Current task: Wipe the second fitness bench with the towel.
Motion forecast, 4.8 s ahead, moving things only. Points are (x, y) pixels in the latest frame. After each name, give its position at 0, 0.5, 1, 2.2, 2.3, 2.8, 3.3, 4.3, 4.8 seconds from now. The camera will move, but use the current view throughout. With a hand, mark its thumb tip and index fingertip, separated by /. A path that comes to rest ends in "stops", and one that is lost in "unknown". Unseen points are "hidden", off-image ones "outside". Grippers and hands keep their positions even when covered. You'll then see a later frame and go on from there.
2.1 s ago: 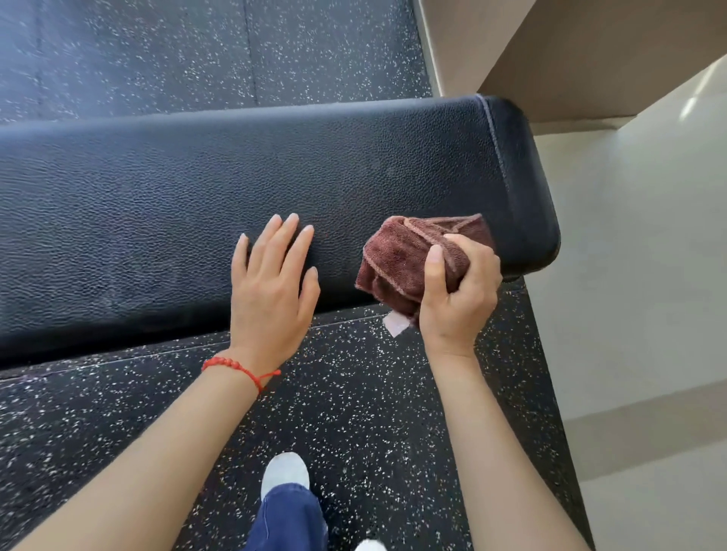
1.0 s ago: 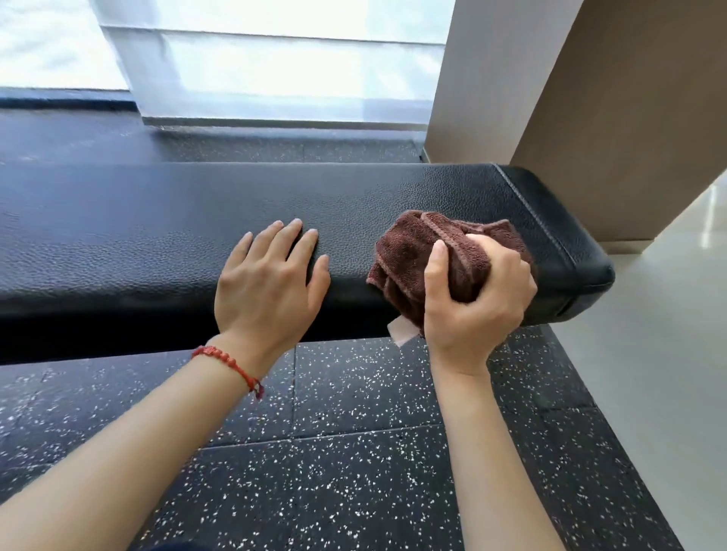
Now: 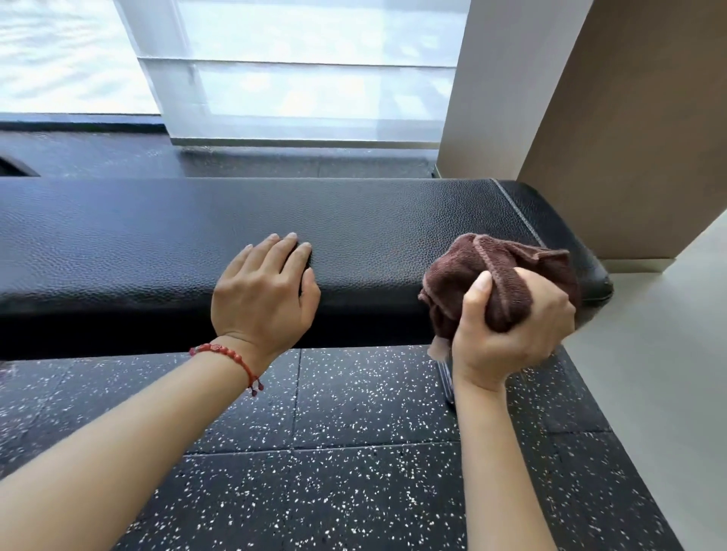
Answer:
brown towel: (491, 284) (415, 296) (237, 305) (33, 310) (29, 309) (20, 306) outside outside outside
left hand: (305, 263)/(302, 248) (296, 267)/(298, 251) (66, 268)/(68, 238) outside outside outside outside outside outside
right hand: (500, 270)/(515, 273) (411, 271)/(432, 271) (217, 281)/(253, 276) (1, 287)/(49, 278) (9, 287)/(43, 276) (2, 285)/(50, 277) outside outside outside

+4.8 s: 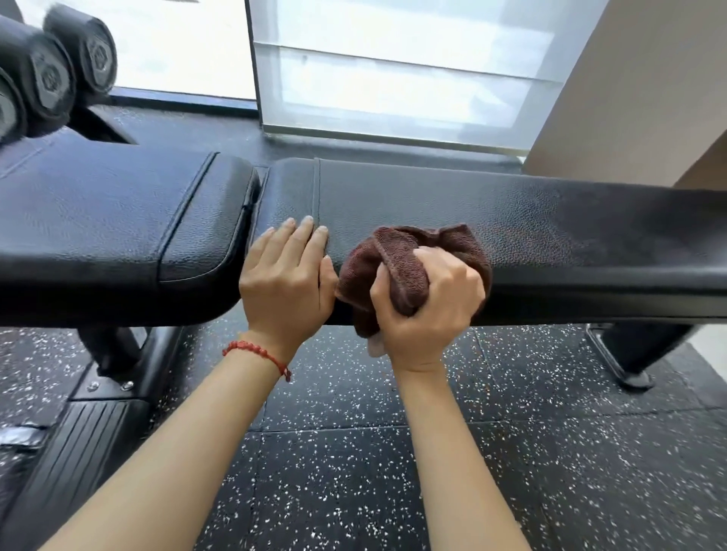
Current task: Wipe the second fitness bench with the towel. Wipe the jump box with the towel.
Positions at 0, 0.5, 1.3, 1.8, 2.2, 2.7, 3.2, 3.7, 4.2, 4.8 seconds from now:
brown towel: (409, 273) (499, 283) (385, 287) (438, 311) hidden hidden hidden hidden hidden hidden
left hand: (321, 248)/(317, 228) (320, 249)/(318, 230) (258, 294)/(252, 265) (203, 281)/(205, 253) unknown
right hand: (389, 257)/(419, 247) (505, 265)/(538, 260) (359, 269)/(386, 256) (401, 262)/(440, 251) unknown

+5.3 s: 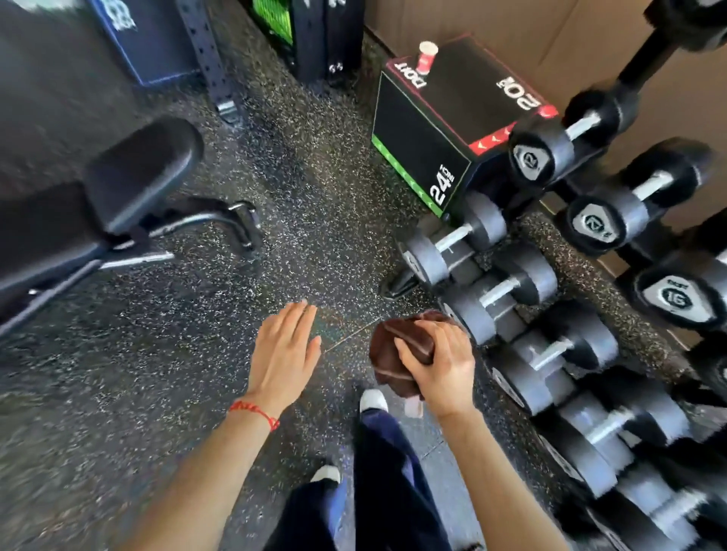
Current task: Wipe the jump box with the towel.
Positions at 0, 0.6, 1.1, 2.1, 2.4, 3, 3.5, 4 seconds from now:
brown towel: (409, 350) (406, 216) (367, 127) (434, 3) (461, 4) (493, 6) (489, 59) (475, 97)
left hand: (317, 333)/(306, 315) (329, 229)/(318, 210) (308, 123)/(300, 126) outside/(392, 6) outside/(426, 1) outside/(458, 9) (464, 43)/(458, 52) (458, 82)/(454, 88)
right hand: (400, 335)/(417, 327) (398, 202)/(409, 198) (361, 113)/(372, 119) outside outside/(469, 3) outside/(501, 9) (493, 51)/(496, 63) (477, 91)/(481, 99)

